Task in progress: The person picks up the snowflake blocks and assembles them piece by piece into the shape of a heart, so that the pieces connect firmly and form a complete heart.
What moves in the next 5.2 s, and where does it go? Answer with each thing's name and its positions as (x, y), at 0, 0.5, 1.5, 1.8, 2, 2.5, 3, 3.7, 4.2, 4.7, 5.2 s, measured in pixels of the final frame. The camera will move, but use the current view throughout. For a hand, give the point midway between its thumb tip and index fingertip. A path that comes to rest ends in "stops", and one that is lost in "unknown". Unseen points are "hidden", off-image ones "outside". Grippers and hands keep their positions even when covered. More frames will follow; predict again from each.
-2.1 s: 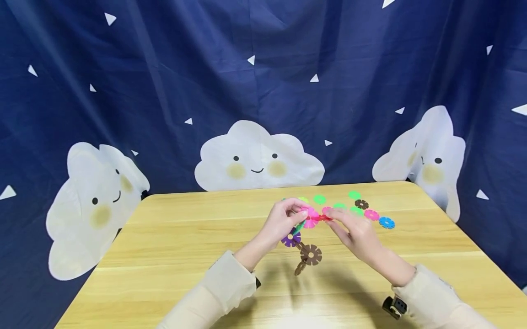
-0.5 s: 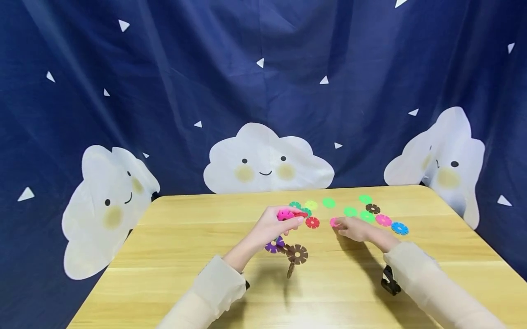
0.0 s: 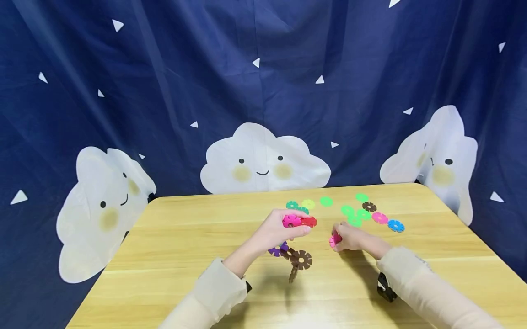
pink snowflake block: (330, 215) (327, 208) (318, 214) (317, 210) (318, 211) (315, 215) (315, 216) (305, 212) (305, 215) (308, 218) (311, 222)
light green snowflake block: (355, 220) hidden hidden hidden hidden hidden hidden (354, 220) (352, 236) (352, 225) (335, 221)
left hand: (309, 224) (308, 217) (309, 220) (307, 216) (308, 216) (305, 206) (315, 208) (303, 207) (303, 210) (305, 212) (310, 217)

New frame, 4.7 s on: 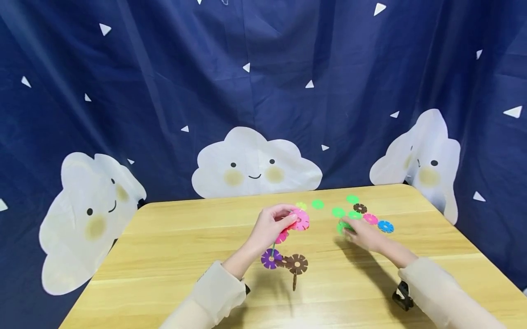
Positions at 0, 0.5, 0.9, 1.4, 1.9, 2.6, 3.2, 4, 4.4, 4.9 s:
chain of snowflake blocks: (274, 249) (275, 252) (273, 256) (275, 257) (274, 257) (273, 263) (287, 265) (274, 262) stops
pink snowflake block: (300, 220) (303, 225) (304, 230) (306, 232) (308, 235) (305, 246) (313, 245) (298, 231) (293, 229) (295, 228)
light green snowflake block: (343, 227) (326, 223) (324, 225) (325, 227) (319, 231) (318, 243) (325, 244) (312, 232) (307, 229) (309, 228)
blue snowflake block: (385, 226) (385, 226) (385, 226) (385, 226) (385, 226) (385, 226) (385, 226) (382, 227) (381, 227) (382, 238)
left hand: (297, 215) (302, 219) (304, 226) (307, 228) (308, 230) (306, 241) (319, 246) (315, 239) (310, 235) (313, 233)
right hand: (340, 232) (324, 221) (324, 225) (328, 228) (325, 233) (323, 246) (330, 244) (358, 224) (383, 231) (383, 242)

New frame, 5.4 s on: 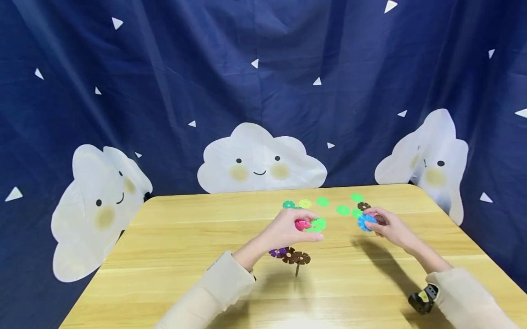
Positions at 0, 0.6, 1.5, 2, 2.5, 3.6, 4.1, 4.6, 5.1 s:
chain of snowflake blocks: (282, 251) (283, 253) (283, 253) (280, 250) (277, 247) (273, 242) stops
pink snowflake block: (303, 224) (307, 225) (305, 223) (301, 220) (298, 231) (290, 227) stops
light green snowflake block: (317, 225) (320, 226) (318, 224) (314, 219) (308, 223) (298, 218) (293, 217) stops
blue snowflake block: (367, 222) (336, 219) (330, 217) (325, 214) (319, 216) (309, 209) stops
pink snowflake block: (375, 217) (375, 217) (375, 217) (375, 217) (375, 217) hidden (369, 222) (367, 233) (364, 244)
left hand: (321, 230) (324, 230) (324, 226) (318, 221) (315, 215) (306, 206) (301, 205) stops
right hand: (365, 220) (335, 218) (330, 218) (328, 215) (323, 211) (348, 209) (374, 226) unknown

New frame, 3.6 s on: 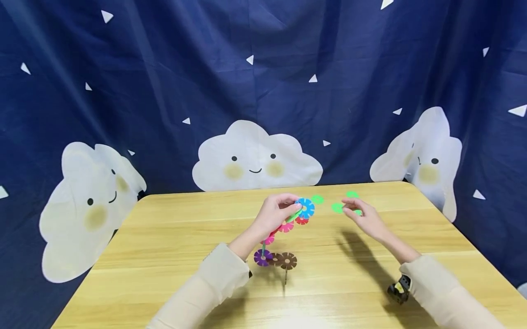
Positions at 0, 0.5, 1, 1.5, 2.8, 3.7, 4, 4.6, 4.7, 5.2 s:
pink snowflake block: hidden (364, 220) (362, 230) (359, 242) (323, 204) (317, 202) (313, 203) (312, 200) (312, 200) (314, 212)
right hand: (343, 207) (369, 224) unknown

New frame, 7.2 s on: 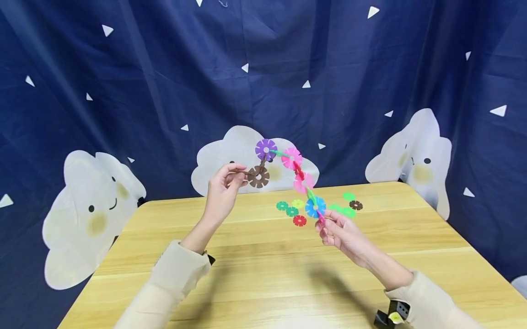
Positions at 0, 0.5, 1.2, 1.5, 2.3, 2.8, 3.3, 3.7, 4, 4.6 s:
chain of snowflake blocks: (291, 160) (281, 192) (278, 228) (271, 235) (263, 243) (257, 242) (243, 243) stops
pink snowflake block: (304, 184) (290, 202) (286, 232) (286, 244) (274, 250) (263, 244) (248, 248) stops
light green snowflake block: (310, 196) (297, 211) (294, 240) (294, 251) (279, 261) (265, 255) (252, 259) stops
blue snowflake block: (315, 207) (305, 222) (303, 242) (300, 253) (285, 264) (270, 257) (259, 264) stops
pink snowflake block: (322, 220) (314, 232) (308, 248) (309, 262) (291, 274) (273, 267) (262, 274) stops
red snowflake block: (300, 220) (300, 220) (300, 220) (300, 220) (300, 220) (300, 220) (300, 220) (299, 219) (303, 227) (308, 235)
left hand: (244, 172) (255, 178) (291, 202) (281, 189) (293, 208) (290, 215) (279, 211) (281, 217) stops
right hand: (318, 221) (311, 229) (291, 214) (297, 214) (287, 224) (279, 224) (302, 213) (299, 223) (301, 227) (307, 239)

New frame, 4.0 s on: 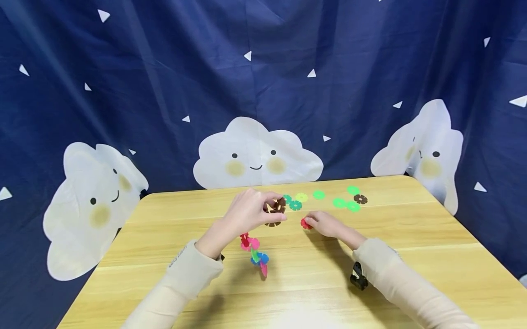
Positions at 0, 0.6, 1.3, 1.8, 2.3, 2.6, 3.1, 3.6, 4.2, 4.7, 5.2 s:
chain of snowflake blocks: (247, 240) (245, 242) (248, 243) (251, 244) (259, 242) (264, 244) (264, 245) (263, 247) (265, 244) (274, 243) (265, 243)
pink snowflake block: (252, 244) (252, 245) (255, 252) (259, 254) (268, 254) (274, 257) (274, 258) (272, 262) (274, 255) (285, 247) (275, 248)
light green snowflake block: (254, 256) (253, 257) (258, 266) (260, 268) (272, 267) (278, 270) (278, 271) (275, 276) (279, 270) (291, 255) (278, 258)
blue snowflake block: (261, 260) (260, 260) (264, 270) (267, 274) (281, 275) (286, 278) (286, 278) (283, 284) (286, 275) (299, 256) (285, 257)
pink snowflake block: (264, 270) (263, 271) (268, 283) (270, 287) (284, 287) (289, 290) (290, 291) (285, 299) (288, 287) (302, 263) (287, 266)
red snowflake block: (306, 223) (311, 231) (305, 198) (298, 203) (298, 201) (302, 204) (300, 203) (302, 206) (306, 202) (313, 200) (303, 208)
left hand: (284, 212) (283, 214) (289, 216) (291, 223) (294, 221) (300, 222) (300, 222) (303, 221) (303, 229) (307, 229) (301, 231)
right hand: (304, 222) (310, 234) (304, 194) (297, 198) (296, 198) (298, 200) (299, 199) (300, 200) (305, 197) (310, 197) (302, 203)

